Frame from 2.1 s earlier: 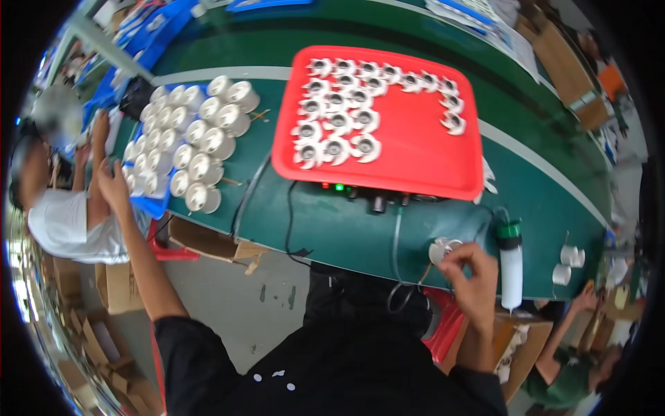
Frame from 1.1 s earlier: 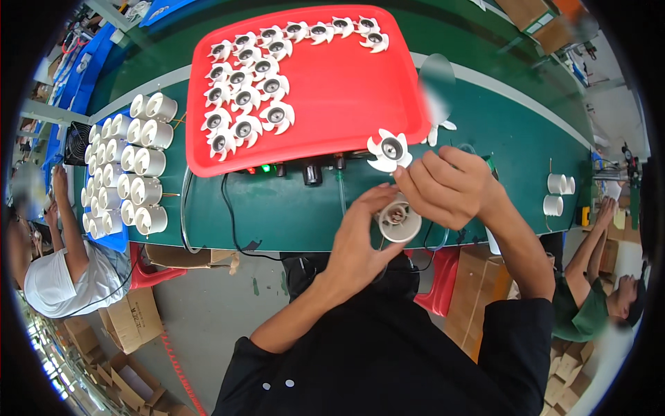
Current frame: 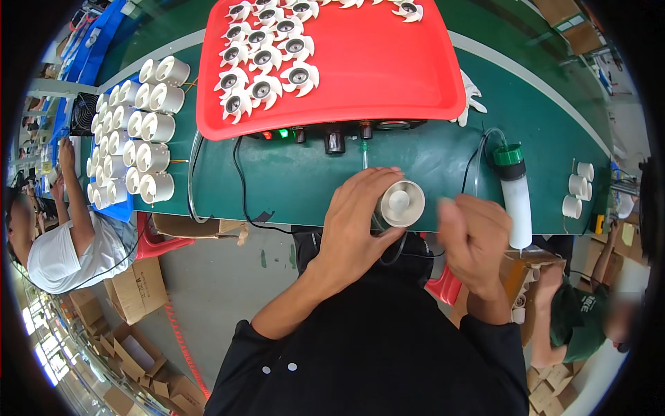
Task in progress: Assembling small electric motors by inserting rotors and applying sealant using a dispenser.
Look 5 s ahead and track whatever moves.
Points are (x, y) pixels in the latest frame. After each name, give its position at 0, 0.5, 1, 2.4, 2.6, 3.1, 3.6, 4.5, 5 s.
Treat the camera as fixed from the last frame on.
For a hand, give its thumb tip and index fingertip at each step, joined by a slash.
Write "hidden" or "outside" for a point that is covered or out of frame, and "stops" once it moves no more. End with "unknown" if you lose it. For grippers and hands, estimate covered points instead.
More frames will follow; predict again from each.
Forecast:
white cylindrical motor housing: (401, 204) (404, 204) (372, 186) (125, 215) (114, 204) hidden hidden hidden hidden
white bladed fan rotor: (401, 201) (401, 202) (341, 200) (117, 219) (109, 205) hidden hidden hidden hidden
left hand: (398, 224)/(399, 175) (399, 224)/(400, 176) (379, 215)/(365, 195) (131, 210)/(111, 220) (120, 200)/(103, 206) (111, 216)/(99, 212) (327, 206)/(330, 221) (334, 189)/(334, 202) (352, 204)/(343, 191)
right hand: (426, 211)/(442, 224) (431, 235)/(454, 250) (465, 203)/(469, 206) (425, 176)/(424, 167) (423, 175)/(422, 165) (412, 188)/(409, 178) (523, 189)/(528, 173) (574, 196)/(581, 187) (550, 211)/(552, 195)

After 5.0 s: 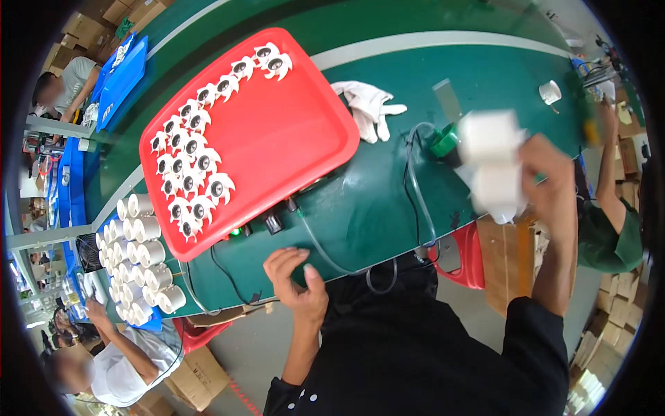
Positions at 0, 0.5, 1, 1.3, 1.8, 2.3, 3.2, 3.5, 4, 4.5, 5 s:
white cylindrical motor housing: hidden (347, 257) (356, 248) (354, 246) (357, 243) (360, 241) stops
white sealant dispenser with green cap: (453, 151) (453, 151) (536, 163) (444, 203) (385, 220) (368, 241) (421, 197) (385, 207) (364, 219) (400, 210) (427, 230)
left hand: (313, 264)/(302, 256) (370, 266)/(323, 222) (373, 261)/(339, 230) (371, 256)/(339, 230) unknown
right hand: (516, 172)/(509, 156) (420, 215)/(425, 187) (526, 151)/(537, 117) (566, 203)/(469, 79) (508, 226)/(423, 140) (501, 260)/(419, 155) (577, 209)/(489, 101) (547, 191)/(448, 113) (537, 198)/(441, 119) (574, 219)/(485, 104) (566, 249)/(513, 129)

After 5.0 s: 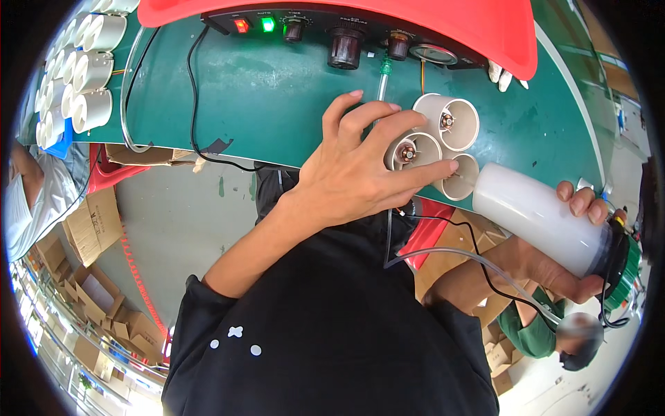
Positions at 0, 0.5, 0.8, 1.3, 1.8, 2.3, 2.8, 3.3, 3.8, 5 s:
white cylindrical motor housing: (415, 155) (414, 154) (414, 155) (377, 143) (354, 137) (360, 132) (360, 121) (373, 118) (389, 138) (376, 128)
white bladed fan rotor: hidden hidden hidden hidden hidden outside (509, 30) (401, 130) (396, 146) (368, 135)
white sealant dispenser with green cap: (551, 224) (551, 227) (551, 227) (580, 240) (582, 224) stops
left hand: (405, 178)/(449, 171) (403, 178)/(446, 170) (403, 180)/(446, 171) (400, 178)/(385, 101) (378, 162)/(362, 99) (376, 149)/(359, 95) (376, 153)/(364, 75) (383, 156)/(382, 78) (377, 164)/(393, 94) (376, 166)/(366, 111)
right hand: (588, 317)/(614, 212) (587, 317)/(614, 212) (584, 325)/(616, 218) (578, 217)/(587, 212) (551, 139)/(584, 130) outside (508, 77)/(516, 77) (438, 130)/(434, 116) (419, 153)/(435, 150) (516, 171)/(504, 201)

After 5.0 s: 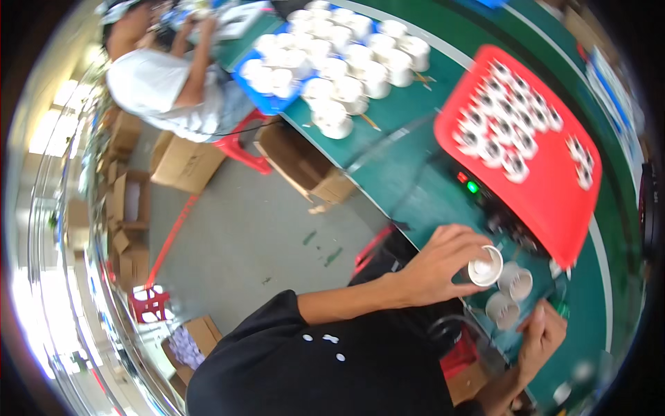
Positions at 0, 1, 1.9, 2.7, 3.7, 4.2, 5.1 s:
white cylindrical motor housing: (483, 265) (243, 54) hidden hidden hidden hidden hidden
white cylindrical motor housing: (515, 281) (515, 281) (515, 281) (493, 279) (488, 284) (488, 284) (482, 305)
white bladed fan rotor: (554, 120) (554, 120) (562, 171) (504, 285) (505, 288) (493, 284) (488, 304)
left hand: (470, 285)/(485, 255) (233, 51)/(212, 51) (487, 292)/(512, 259) (475, 294)/(502, 257) (469, 299)/(497, 265) (471, 301)/(499, 266) (462, 314)/(500, 280)
right hand: (536, 307)/(524, 328) (516, 306)/(507, 317) (557, 194)/(561, 189) (507, 285)/(506, 288) (492, 296)/(499, 287) (516, 296)/(513, 314) (491, 306)/(498, 314)

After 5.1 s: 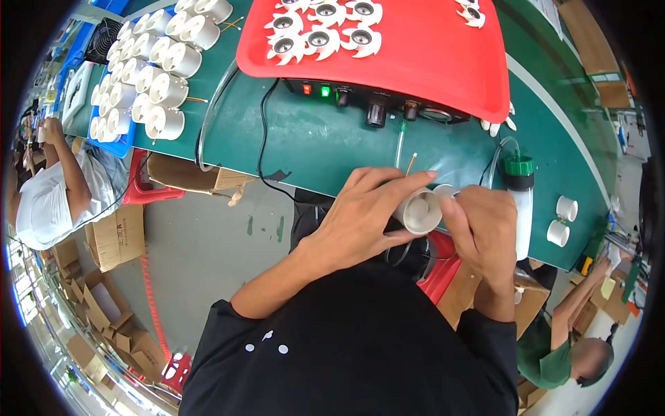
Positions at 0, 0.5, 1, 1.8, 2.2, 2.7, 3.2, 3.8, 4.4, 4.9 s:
white cylindrical motor housing: (419, 211) (411, 197) (350, 182) (146, 137) (146, 144) (144, 133) stops
white cylindrical motor housing: (445, 196) (445, 196) (445, 196) (445, 196) (445, 196) (445, 196) (445, 196) (443, 213) (404, 183) (399, 178)
white bladed fan rotor: (420, 210) (412, 194) (339, 185) (143, 135) (142, 143) (139, 133) (135, 135) (135, 135) (135, 135) hidden
white bladed fan rotor: (472, 16) (472, 16) (472, 16) (472, 16) (472, 16) (472, 16) (475, 40) (476, 83) (412, 182) (401, 176)
left hand: (408, 228)/(427, 173) (400, 218)/(416, 163) (362, 210)/(348, 174) (152, 132)/(129, 137) (148, 142)/(131, 145) (148, 141)/(129, 144) (409, 228)/(408, 186) (433, 230)/(449, 189) (395, 206)/(407, 154) (394, 204)/(400, 150)
right hand: (432, 208)/(448, 212) (433, 215)/(451, 229) (449, 205)/(450, 221) (442, 202)/(440, 215) (409, 211)/(423, 224) (473, 108)/(477, 107) (460, 28)/(459, 27) (479, 119)/(482, 114) (428, 184)/(433, 178) (465, 203)/(485, 229)

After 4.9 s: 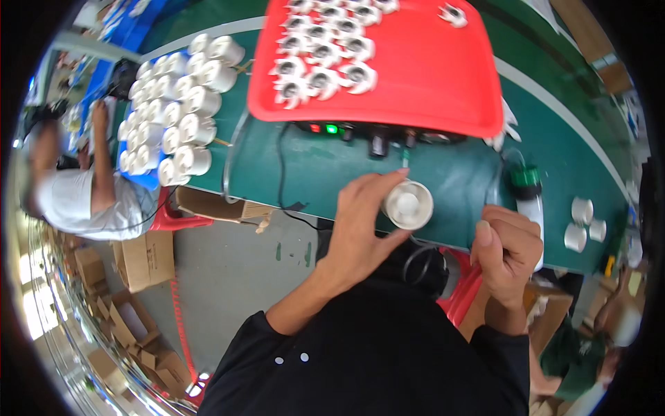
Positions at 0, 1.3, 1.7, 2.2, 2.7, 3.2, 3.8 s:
bunch of three white motor housings: (583, 225) (583, 225) (583, 225) (583, 227) (589, 234) (596, 232) (450, 207)
left hand: (406, 229)/(406, 180) (225, 95)/(218, 83) (364, 218)/(367, 210) (365, 194)/(369, 185) (368, 195)/(371, 185) (379, 199)/(385, 189) (431, 251)/(434, 177)
right hand: (466, 226)/(488, 248) (450, 237)/(456, 240) (580, 245)/(581, 244) (577, 230)/(587, 225) (590, 235)/(595, 232) (600, 231)/(604, 229) (453, 225)/(456, 204)

